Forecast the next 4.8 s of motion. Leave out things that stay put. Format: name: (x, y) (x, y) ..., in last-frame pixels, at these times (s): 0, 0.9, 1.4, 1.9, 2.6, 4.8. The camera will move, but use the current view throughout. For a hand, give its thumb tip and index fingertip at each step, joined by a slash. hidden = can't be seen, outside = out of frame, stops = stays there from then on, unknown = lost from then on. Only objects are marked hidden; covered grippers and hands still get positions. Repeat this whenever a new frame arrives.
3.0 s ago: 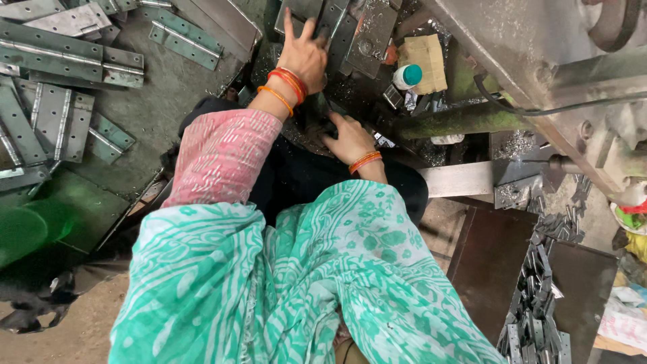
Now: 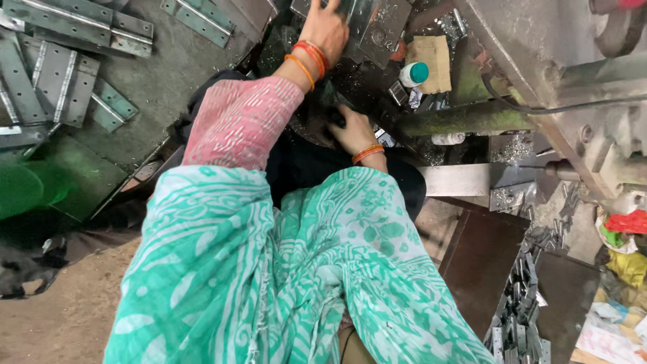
steel butt hinge: (356, 15) (365, 27) (355, 25) (351, 21) (352, 12) hidden
machine lever with black knob: (335, 117) (349, 134) (349, 134) (331, 130) (328, 134) (336, 126)
left hand: (341, 36)/(339, 30) (353, 23)/(347, 13) (339, 34)/(338, 10) (337, 48)/(341, 20) (334, 48)/(339, 28) unknown
right hand: (331, 126)/(338, 105) (362, 79)/(389, 52) (354, 70)/(355, 41) (326, 136)/(339, 103) (326, 145)/(333, 119) (329, 136)/(336, 112)

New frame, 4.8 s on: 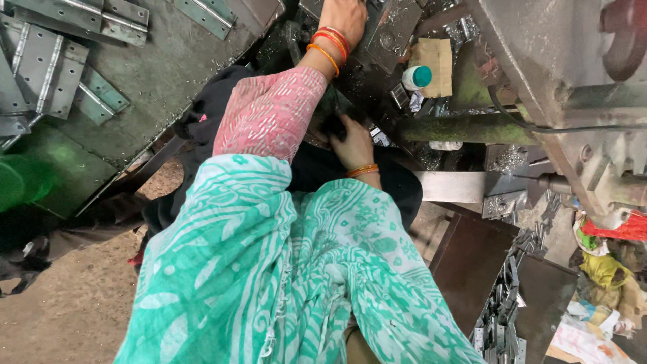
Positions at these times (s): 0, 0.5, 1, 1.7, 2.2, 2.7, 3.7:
steel butt hinge: (207, 12) (207, 12) (207, 19) (191, 61) (298, 22) (362, 31) (364, 7)
machine lever with black knob: (335, 126) (331, 130) (347, 117) (337, 115) (321, 113) (322, 119) (323, 137)
right hand: (327, 135)/(335, 112) (326, 135)/(335, 112) (340, 124)/(346, 103) (330, 121)/(337, 101) (314, 123)/(322, 103) (316, 130)/(323, 107) (318, 144)/(326, 122)

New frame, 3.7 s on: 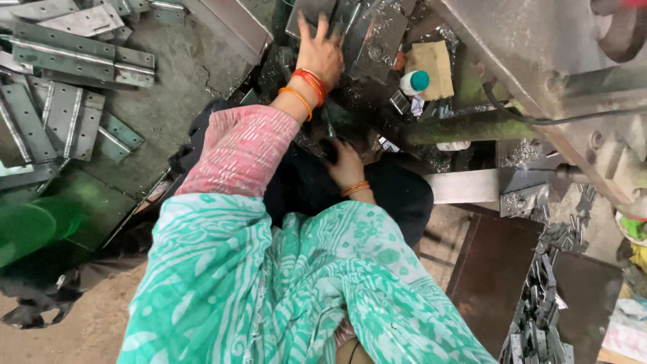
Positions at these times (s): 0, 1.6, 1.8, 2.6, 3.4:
steel butt hinge: (350, 25) hidden hidden (350, 34) (351, 46)
machine lever with black knob: (329, 151) (323, 159) (325, 156) (338, 131) (351, 148)
left hand: (340, 57)/(339, 35) (356, 15)/(354, 7) (356, 18)/(353, 14) (338, 58)/(340, 40) (332, 44)/(331, 21)
right hand: (325, 158)/(330, 136) (316, 161)/(322, 140) (319, 160)/(323, 138) (330, 135)/(339, 114) (357, 86)/(363, 73)

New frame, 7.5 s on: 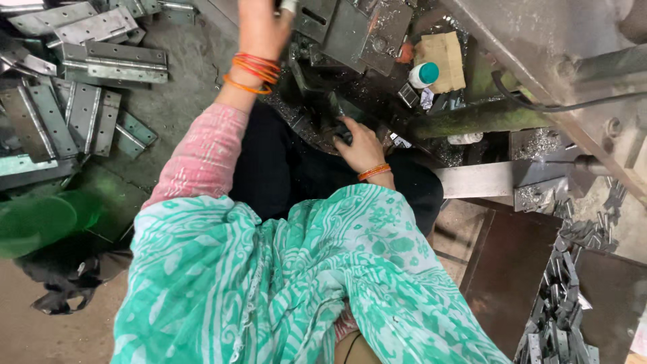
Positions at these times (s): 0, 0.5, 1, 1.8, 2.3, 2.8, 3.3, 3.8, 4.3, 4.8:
steel butt hinge: hidden (353, 20) (356, 21) (316, 14) (312, 3) outside (341, 15) (350, 6) (355, 2) outside
machine lever with black knob: (343, 134) (338, 133) (336, 142) (311, 137) (306, 143) (314, 133) (324, 137) (330, 135) (326, 144) (328, 151)
left hand: (292, 1)/outside (332, 59)/(344, 46) (347, 57)/(356, 34) (299, 46)/(306, 31) (297, 29)/(296, 5) (303, 28)/(308, 19) (323, 35)/(328, 13) (337, 37)/(335, 15) (340, 35)/(337, 18) (345, 36)/(344, 17)
right hand: (336, 140)/(342, 118) (336, 146)/(343, 122) (335, 150)/(341, 126) (300, 151)/(305, 127) (296, 156)/(302, 132) (307, 150)/(313, 128) (319, 152)/(325, 128) (325, 150)/(331, 126) (322, 156)/(330, 137) (321, 156)/(327, 132)

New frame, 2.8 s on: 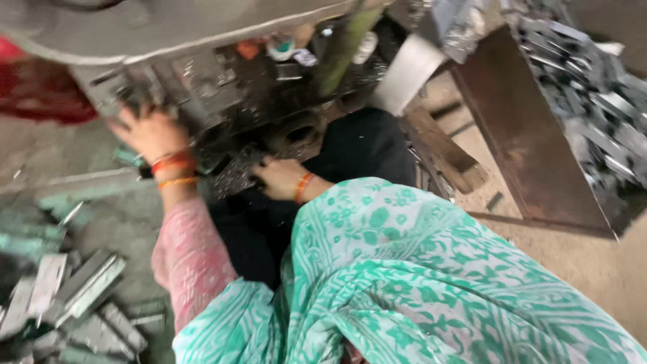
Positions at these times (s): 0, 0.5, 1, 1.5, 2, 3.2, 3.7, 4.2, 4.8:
steel butt hinge: (154, 86) (180, 76) (177, 64) (179, 54) (178, 48) (170, 44) (174, 46) (177, 48) (166, 34)
machine lever with black knob: (259, 175) (265, 171) (266, 167) (277, 168) (283, 172) (280, 164) (289, 174) (280, 157) (276, 157)
left hand: (170, 115)/(166, 104) (186, 104)/(171, 85) (195, 94)/(177, 80) (198, 88)/(182, 78) (201, 85)/(185, 73) (196, 80)/(180, 69) (191, 71)/(185, 68) (200, 68)/(180, 55) (199, 76)/(186, 62)
right hand: (269, 189)/(255, 170) (277, 183)/(263, 162) (278, 177)/(265, 156) (287, 177)/(277, 158) (286, 178)/(271, 158) (290, 170)/(274, 151) (292, 173)/(281, 153) (292, 162)/(277, 145) (284, 160)/(269, 142)

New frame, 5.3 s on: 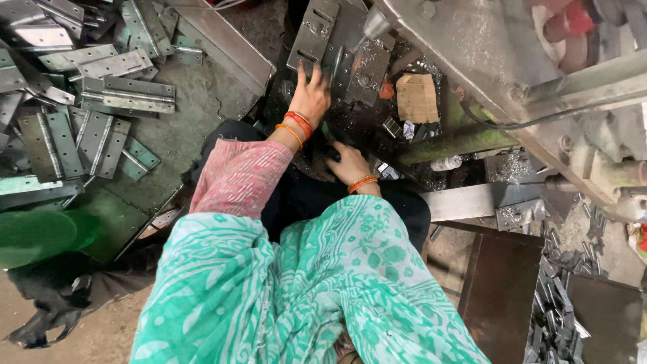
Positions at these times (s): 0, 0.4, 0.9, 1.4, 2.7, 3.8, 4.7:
steel butt hinge: (339, 71) (346, 83) (371, 90) (345, 71) (348, 43) (346, 32) (345, 39)
machine lever with black knob: (332, 154) (347, 172) (347, 172) (347, 172) (326, 174) (327, 164) (335, 159)
left hand: (324, 101)/(324, 88) (335, 91)/(335, 80) (336, 73)/(330, 51) (332, 96)/(334, 82) (339, 71)/(337, 66) (338, 70)/(334, 57) (338, 76)/(334, 66)
right hand: (327, 161)/(334, 142) (343, 139)/(353, 120) (381, 115)/(393, 99) (337, 147)/(345, 123) (322, 185)/(327, 162) (324, 175)/(331, 151) (330, 172)/(337, 143)

